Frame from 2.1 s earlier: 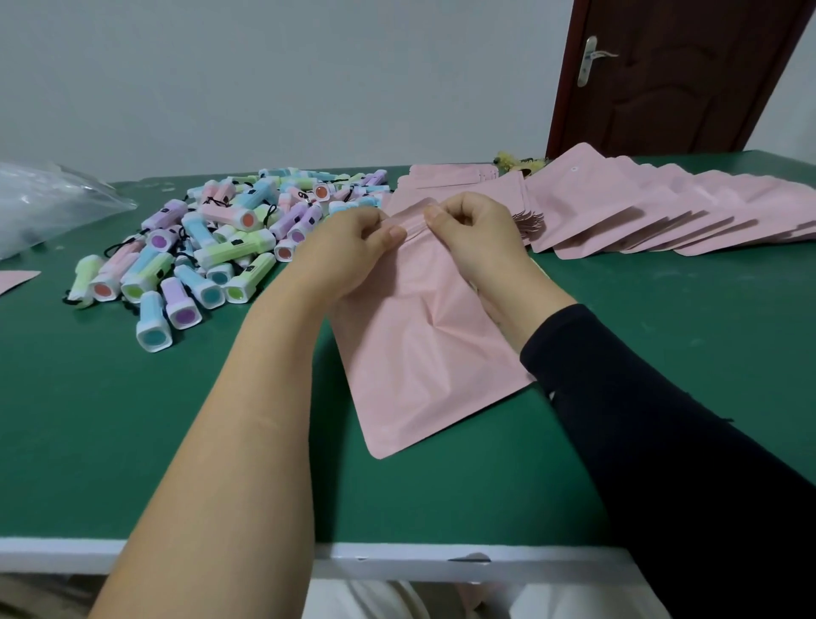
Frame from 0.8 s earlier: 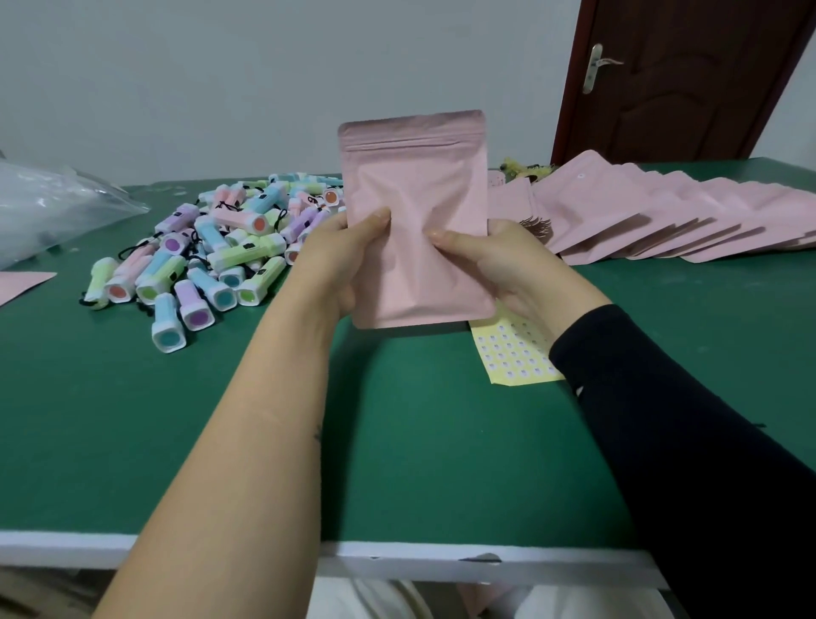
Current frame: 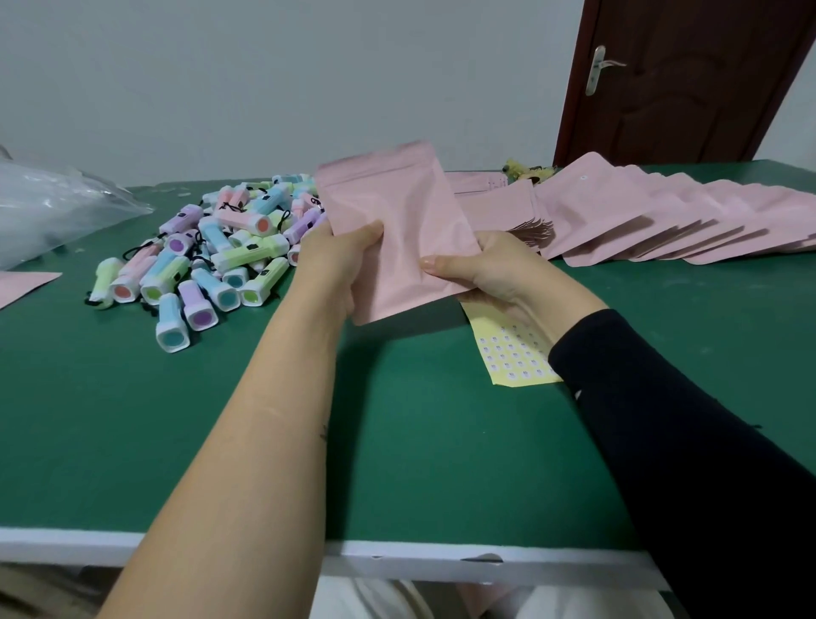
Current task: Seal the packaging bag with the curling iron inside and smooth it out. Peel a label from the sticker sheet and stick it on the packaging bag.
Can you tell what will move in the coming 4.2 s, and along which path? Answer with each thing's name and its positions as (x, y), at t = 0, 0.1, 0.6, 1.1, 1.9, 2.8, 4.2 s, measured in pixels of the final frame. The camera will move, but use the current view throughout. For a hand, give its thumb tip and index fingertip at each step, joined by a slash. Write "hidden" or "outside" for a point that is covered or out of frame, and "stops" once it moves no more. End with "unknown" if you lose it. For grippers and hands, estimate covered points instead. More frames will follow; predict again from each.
pink packaging bag: (398, 232) (396, 249) (357, 284) (357, 284) (357, 284) (386, 291) (431, 234)
yellow sticker sheet: (505, 329) (505, 329) (558, 322) (555, 321) (548, 312) (486, 315) (546, 336)
left hand: (382, 226)/(371, 217) (368, 234)/(353, 224) (505, 331)/(496, 298) (491, 315)/(476, 299) (484, 288)/(469, 311) (397, 240)/(375, 245) (409, 209)/(439, 214)
right hand: (418, 263)/(426, 252) (424, 253)/(425, 258) (512, 259)/(502, 279) (491, 300)/(488, 293) (491, 283)/(495, 277) (499, 247)/(495, 250) (491, 224)/(486, 223)

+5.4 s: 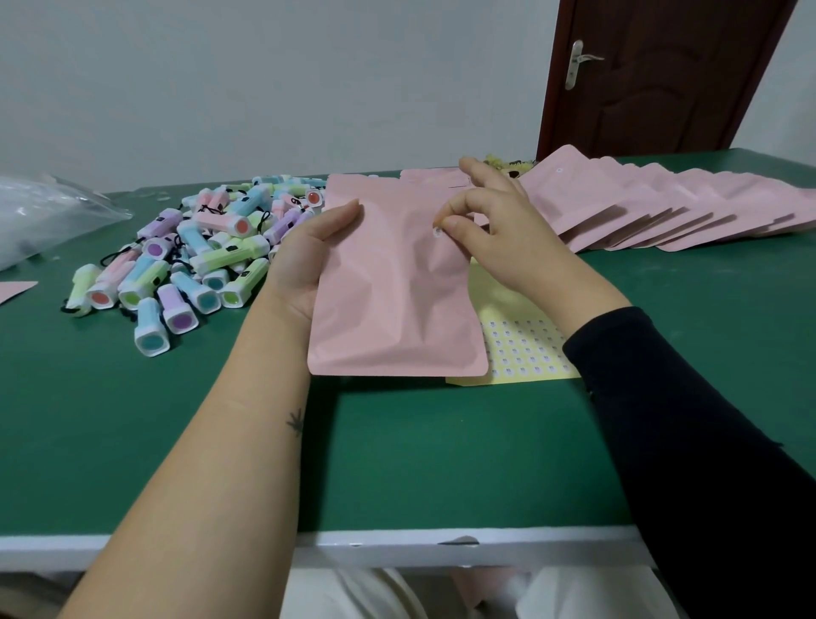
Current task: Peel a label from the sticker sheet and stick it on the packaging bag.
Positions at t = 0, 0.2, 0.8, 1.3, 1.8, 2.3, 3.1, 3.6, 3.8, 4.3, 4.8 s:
pink packaging bag: (395, 278) (395, 277) (404, 267) (421, 279) (426, 297) (423, 291) (375, 226) (392, 212) (393, 213) (397, 214) (406, 217)
small round label sticker: (436, 230) (436, 229) (435, 221) (456, 241) (454, 258) (447, 247) (355, 183) (382, 169) (376, 169) (379, 174) (384, 181)
left hand: (365, 214)/(384, 209) (365, 214)/(385, 210) (367, 209)/(394, 205) (392, 238)/(411, 233) (398, 228)/(402, 222) (378, 213)/(388, 211) (294, 216)/(320, 215) (382, 206)/(387, 207) (379, 206)/(384, 207) (385, 215)/(390, 209) (343, 232)/(339, 228)
right hand: (447, 220)/(430, 232) (448, 217)/(431, 228) (433, 219)/(441, 211) (463, 205)/(455, 216) (462, 200)/(476, 240) (473, 196)/(467, 228) (436, 227)/(427, 241) (460, 227)/(459, 221) (456, 226)/(452, 232) (455, 216)/(451, 225) (446, 236)/(449, 231)

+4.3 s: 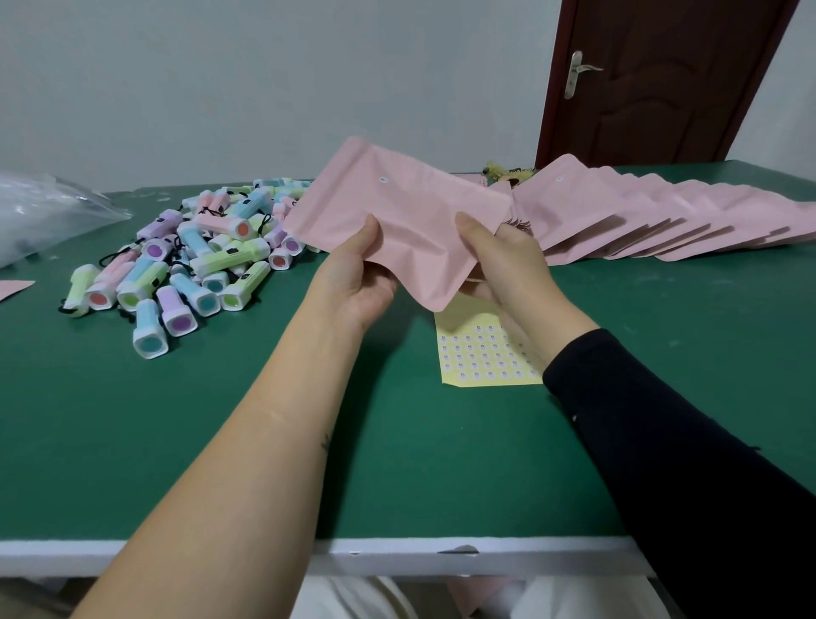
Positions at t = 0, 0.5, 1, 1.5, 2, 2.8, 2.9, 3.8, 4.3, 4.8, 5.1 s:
pink packaging bag: (399, 221) (408, 224) (408, 248) (414, 252) (596, 127) (582, 138) (583, 138) (559, 186) (579, 185) (571, 187) (571, 187)
small round label sticker: (381, 180) (387, 187) (378, 215) (379, 219) (607, 111) (594, 121) (591, 120) hidden hidden hidden hidden
left hand: (387, 220)/(392, 215) (344, 237)/(341, 233) (332, 209)/(338, 228) (325, 208)/(323, 246) (454, 287)/(453, 269) (456, 297)/(457, 288) stops
right hand: (456, 223)/(452, 232) (447, 242)/(450, 238) (456, 256)/(456, 252) (463, 254)/(457, 252) (573, 168)/(574, 167) (567, 180)/(573, 193) (572, 184)/(578, 191) (560, 206)/(580, 224) (638, 209)/(647, 203) (634, 240)/(632, 231) (632, 232)/(619, 229)

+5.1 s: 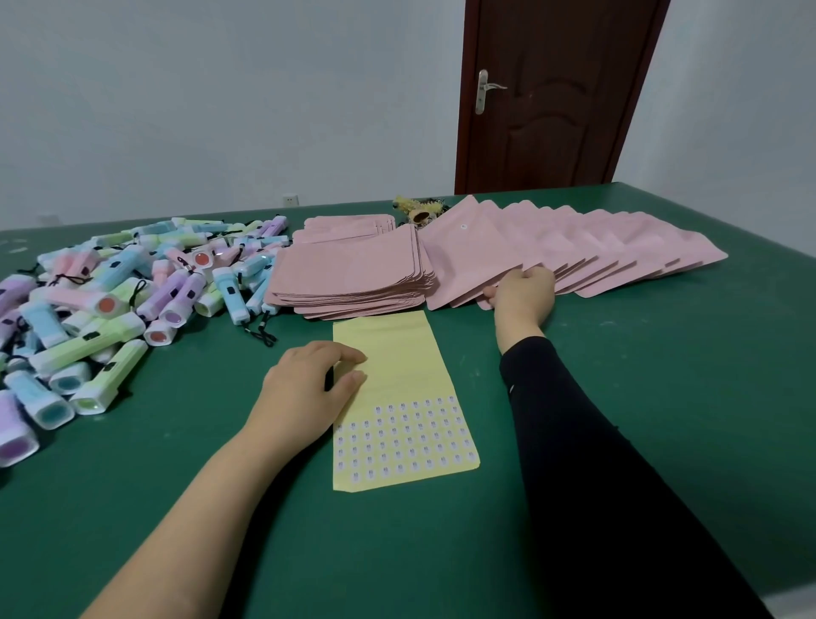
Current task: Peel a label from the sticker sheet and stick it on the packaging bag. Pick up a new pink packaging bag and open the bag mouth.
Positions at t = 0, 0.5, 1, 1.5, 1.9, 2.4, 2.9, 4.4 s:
pink packaging bag: (344, 263) (344, 263) (341, 262) (352, 265) (291, 208) (266, 284) (292, 283) (286, 278)
left hand: (358, 366)/(364, 354) (360, 366)/(364, 353) (362, 366)/(363, 350) (365, 366)/(366, 350) (292, 296)/(257, 283) (247, 316)/(209, 303) (305, 318)/(293, 311) (295, 305)/(303, 315)
right hand: (528, 277)/(517, 273) (458, 257)/(452, 239) (372, 289)/(362, 292) (363, 291)/(373, 295) (360, 209)/(348, 218) (322, 303)/(312, 303) (321, 306)/(311, 309) (316, 309)/(296, 314)

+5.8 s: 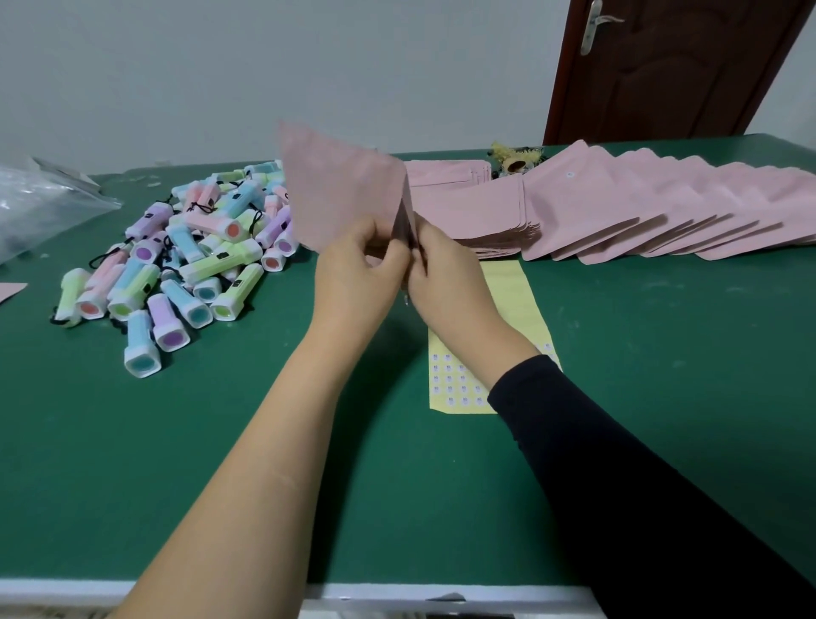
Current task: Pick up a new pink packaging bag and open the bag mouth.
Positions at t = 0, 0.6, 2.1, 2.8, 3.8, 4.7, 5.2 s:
pink packaging bag: (348, 191) (380, 212) (402, 211) (379, 218) (387, 219) (314, 209) (272, 204)
light blue mini curling iron: (326, 231) (326, 231) (326, 231) (326, 231) (326, 231) (360, 208) (376, 197)
left hand: (397, 242)/(405, 245) (389, 247)/(380, 172) (401, 203)/(361, 182) (355, 194)/(412, 204) (383, 209)/(415, 209) unknown
right hand: (411, 249)/(390, 220) (424, 271)/(409, 219) (422, 206)/(393, 191) (367, 261)/(360, 257) (357, 289)/(368, 275) unknown

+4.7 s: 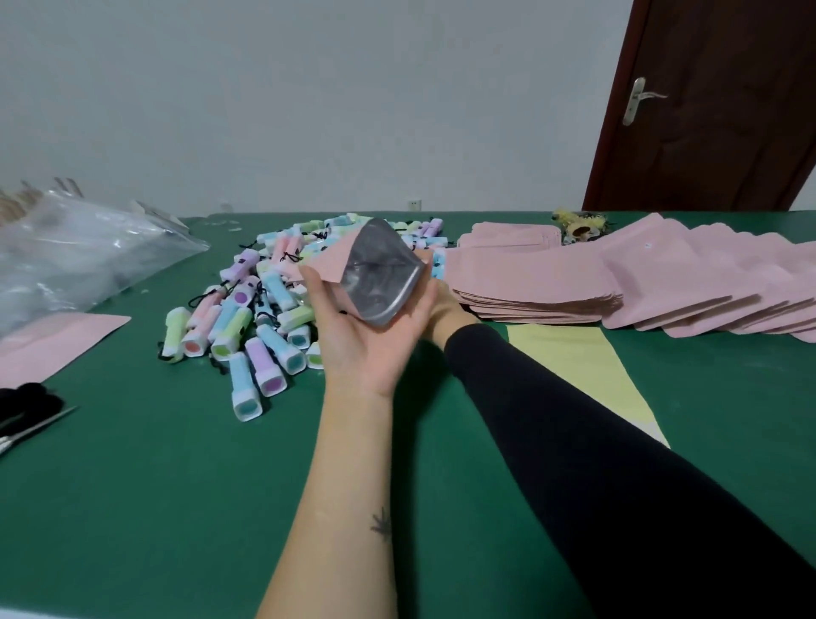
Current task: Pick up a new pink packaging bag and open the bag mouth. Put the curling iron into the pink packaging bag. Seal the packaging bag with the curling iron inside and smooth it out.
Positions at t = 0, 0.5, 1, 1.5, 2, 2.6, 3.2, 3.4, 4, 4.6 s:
pink packaging bag: (427, 274) (389, 267) (449, 275) (468, 271) (520, 264) (499, 314) (496, 347) (496, 348) (496, 355) (474, 292)
light blue mini curling iron: (456, 270) (465, 260) (503, 264) (453, 292) hidden hidden hidden hidden hidden hidden

